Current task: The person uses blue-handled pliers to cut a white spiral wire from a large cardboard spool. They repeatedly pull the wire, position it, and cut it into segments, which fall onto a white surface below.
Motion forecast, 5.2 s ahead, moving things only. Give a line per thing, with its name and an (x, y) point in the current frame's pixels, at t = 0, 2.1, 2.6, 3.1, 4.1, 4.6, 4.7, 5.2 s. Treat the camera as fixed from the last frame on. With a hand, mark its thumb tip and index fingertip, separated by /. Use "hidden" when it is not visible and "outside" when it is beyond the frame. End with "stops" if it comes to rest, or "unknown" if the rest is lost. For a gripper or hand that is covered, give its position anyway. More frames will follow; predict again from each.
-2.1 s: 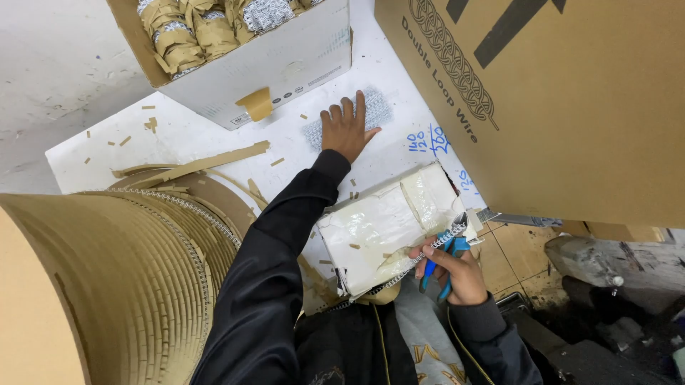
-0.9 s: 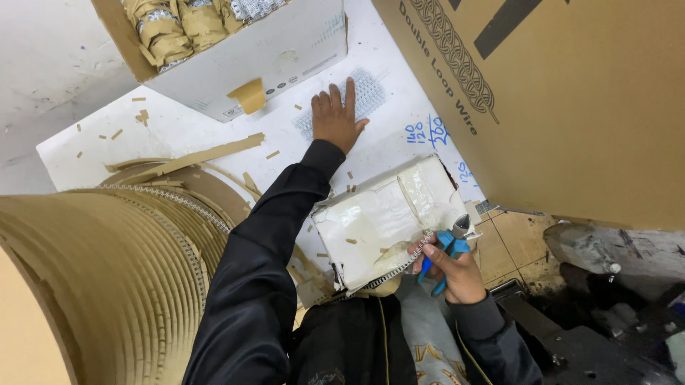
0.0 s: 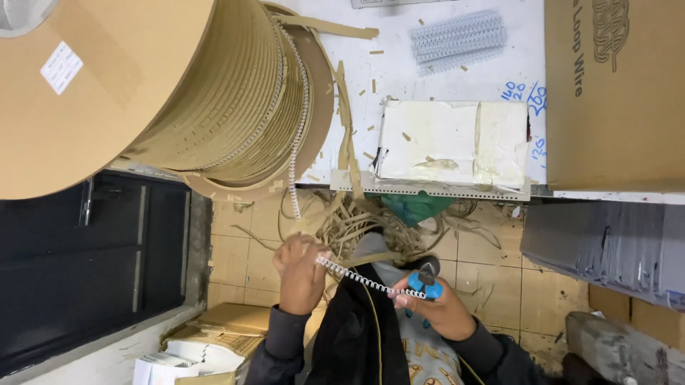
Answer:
blue-handled pliers: (425, 286) (417, 281) (408, 271) (425, 279) (489, 218) (491, 209) (489, 211) (437, 225)
large cardboard spool: (171, 86) hidden hidden (139, 133) stops
long white spiral wire strand: (359, 278) hidden hidden (123, 376) (416, 231) (403, 209) (403, 208) (396, 225)
right hand: (402, 299)/(394, 292) (403, 275)/(400, 281) (396, 274)/(399, 282) (412, 282)/(411, 284) (473, 201)/(474, 207) (476, 193)/(480, 197) (474, 193)/(478, 198) (424, 228)/(428, 223)

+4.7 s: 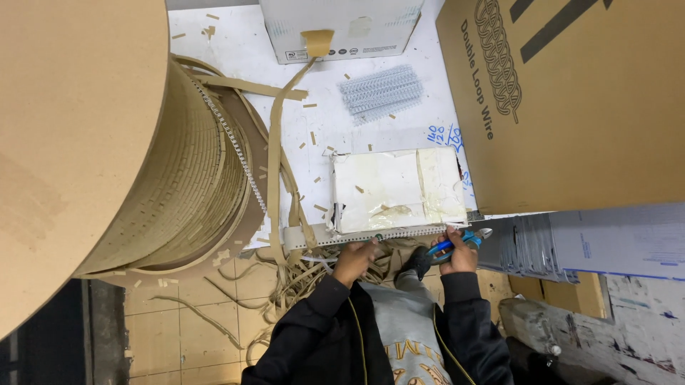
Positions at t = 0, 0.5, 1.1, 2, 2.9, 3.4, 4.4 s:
blue-handled pliers: (461, 242) (413, 254) (396, 251) (453, 240) (472, 225) (441, 252) (474, 236)
long white spiral wire strand: (383, 237) (377, 254) (375, 262) (388, 267) (375, 248) (403, 263) (382, 237)
white spiral wire segment: hidden hidden hidden (422, 230) (410, 177) stops
left hand: (373, 241)/(375, 257) (381, 241)/(383, 243) (384, 238)/(388, 245) (394, 232)/(401, 237) (391, 217)/(387, 204) (409, 251)/(411, 261) (377, 246)/(377, 255)
right hand: (448, 224)/(451, 229) (401, 257)/(404, 251) (392, 256)/(393, 253) (451, 221)/(446, 232) (461, 212)/(450, 209) (421, 245)/(423, 247) (454, 224)/(461, 225)

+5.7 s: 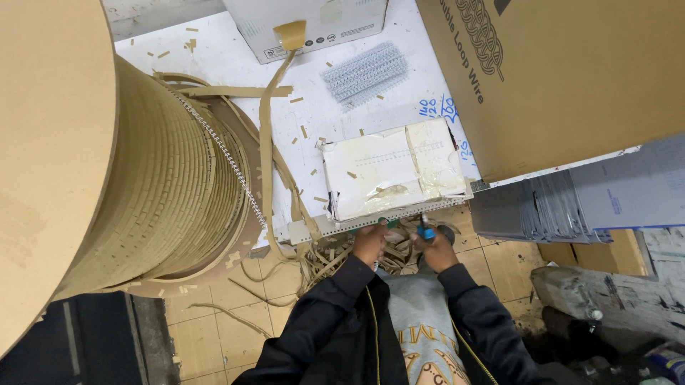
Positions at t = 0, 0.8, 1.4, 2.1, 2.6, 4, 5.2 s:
blue-handled pliers: (425, 232) (401, 236) (463, 217) (485, 211) (462, 182) (477, 213) (401, 232)
long white spiral wire strand: (378, 251) (386, 258) (392, 256) (379, 252) (363, 211) (392, 235) (383, 261)
white spiral wire segment: hidden hidden (424, 211) (430, 211) (402, 162) stops
left hand: (381, 225)/(390, 234) (392, 218)/(396, 228) (393, 219)/(391, 224) (388, 220)/(393, 214) (366, 182)/(366, 173) (388, 246)/(381, 260) (382, 226)/(385, 225)
right hand: (413, 233)/(416, 237) (397, 242)/(406, 250) (460, 197)/(453, 205) (473, 198)/(467, 202) (452, 167)/(437, 166) (458, 200)/(464, 202) (404, 243)/(404, 227)

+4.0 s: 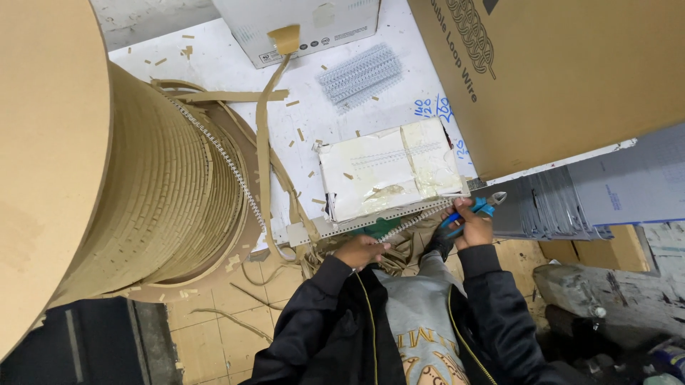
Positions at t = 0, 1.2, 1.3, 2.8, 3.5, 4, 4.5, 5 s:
blue-handled pliers: (475, 210) (400, 230) (399, 229) (459, 220) (482, 211) (457, 178) (452, 176) (420, 251)
long white spiral wire strand: (391, 234) (382, 260) (380, 260) (386, 253) (381, 253) (366, 224) (366, 238) (402, 260)
white spiral wire segment: hidden hidden hidden (420, 213) (433, 215) (400, 164) stops
left hand: (386, 245)/(380, 259) (380, 225)/(383, 224) (382, 224)/(385, 224) (388, 218)/(392, 224) (396, 226)/(400, 217) (366, 186)/(370, 169) (374, 196)/(384, 185) (417, 223)/(412, 258)
right hand: (455, 197)/(461, 200) (403, 241)/(403, 226) (402, 237)/(401, 225) (449, 203)/(443, 210) (463, 197)/(461, 200) (445, 167)/(435, 166) (435, 170)/(426, 169) (395, 260)/(400, 261)

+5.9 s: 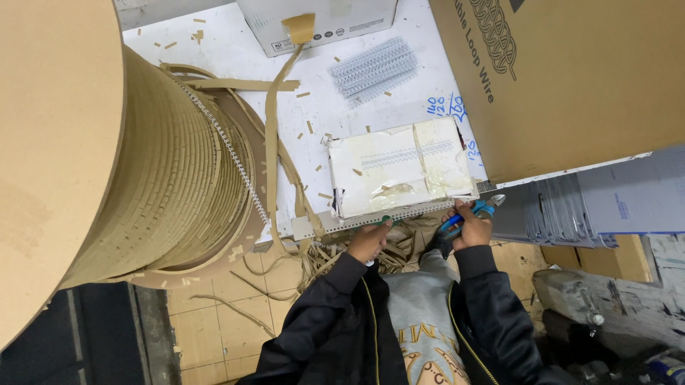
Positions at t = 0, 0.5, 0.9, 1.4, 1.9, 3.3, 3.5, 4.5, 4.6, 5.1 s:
blue-handled pliers: (473, 212) (410, 238) (405, 231) (406, 233) (450, 225) (491, 209) (474, 188) (423, 244) (428, 242) (462, 222)
long white spiral wire strand: (385, 222) (381, 257) (381, 259) (388, 260) (391, 256) (380, 254) (368, 215) (399, 263) (404, 261) (416, 231)
white spiral wire segment: hidden hidden hidden hidden (427, 208) (430, 205) (409, 166) stops
left hand: (388, 225)/(389, 242) (388, 222)/(396, 224) (389, 222)/(396, 224) (399, 217)/(400, 229) (396, 213)/(390, 225) (388, 213)/(394, 207) (378, 193)/(380, 182) (415, 217)/(419, 236) (417, 223)/(417, 232) (415, 232)/(418, 242)
right hand: (456, 197)/(460, 205) (402, 243)/(405, 233) (401, 239)/(403, 223) (402, 238)/(408, 244) (432, 219)/(429, 228) (472, 194)/(470, 198) (460, 177)/(451, 175) (395, 250)/(401, 251) (398, 248)/(407, 250) (444, 213)/(449, 215)

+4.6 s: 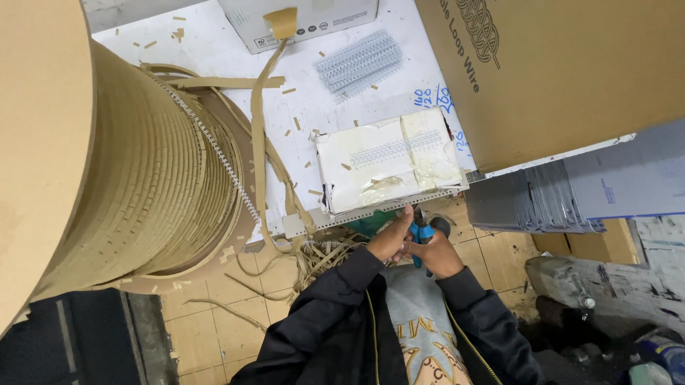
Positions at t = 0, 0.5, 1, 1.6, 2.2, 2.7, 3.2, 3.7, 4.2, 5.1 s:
blue-handled pliers: (422, 233) (455, 213) (468, 205) (439, 224) (399, 223) (424, 226) (459, 207) (481, 199) (472, 169) (430, 224)
long white spiral wire strand: (398, 253) (410, 223) (379, 220) (375, 250) (377, 249) (388, 249) (387, 247) (378, 246) (361, 218) (400, 245)
white spiral wire segment: hidden hidden hidden hidden hidden (424, 199) (424, 203) (431, 205) (403, 162) (403, 162)
left hand: (410, 215)/(411, 225) (408, 224)/(412, 234) (377, 229)/(379, 231) (381, 215)/(386, 222) (383, 213)/(390, 217) (392, 209)/(395, 216) (393, 214)/(388, 216) (392, 214)/(399, 206) (370, 175)/(374, 164) (415, 209)/(418, 230)
right hand: (392, 241)/(401, 243) (437, 204)/(442, 206) (453, 192)/(455, 196) (431, 214)/(427, 227) (390, 232)/(397, 229) (406, 229)/(414, 239) (449, 192)/(445, 200) (466, 186)/(462, 190) (462, 154)/(448, 156) (413, 225)/(417, 224)

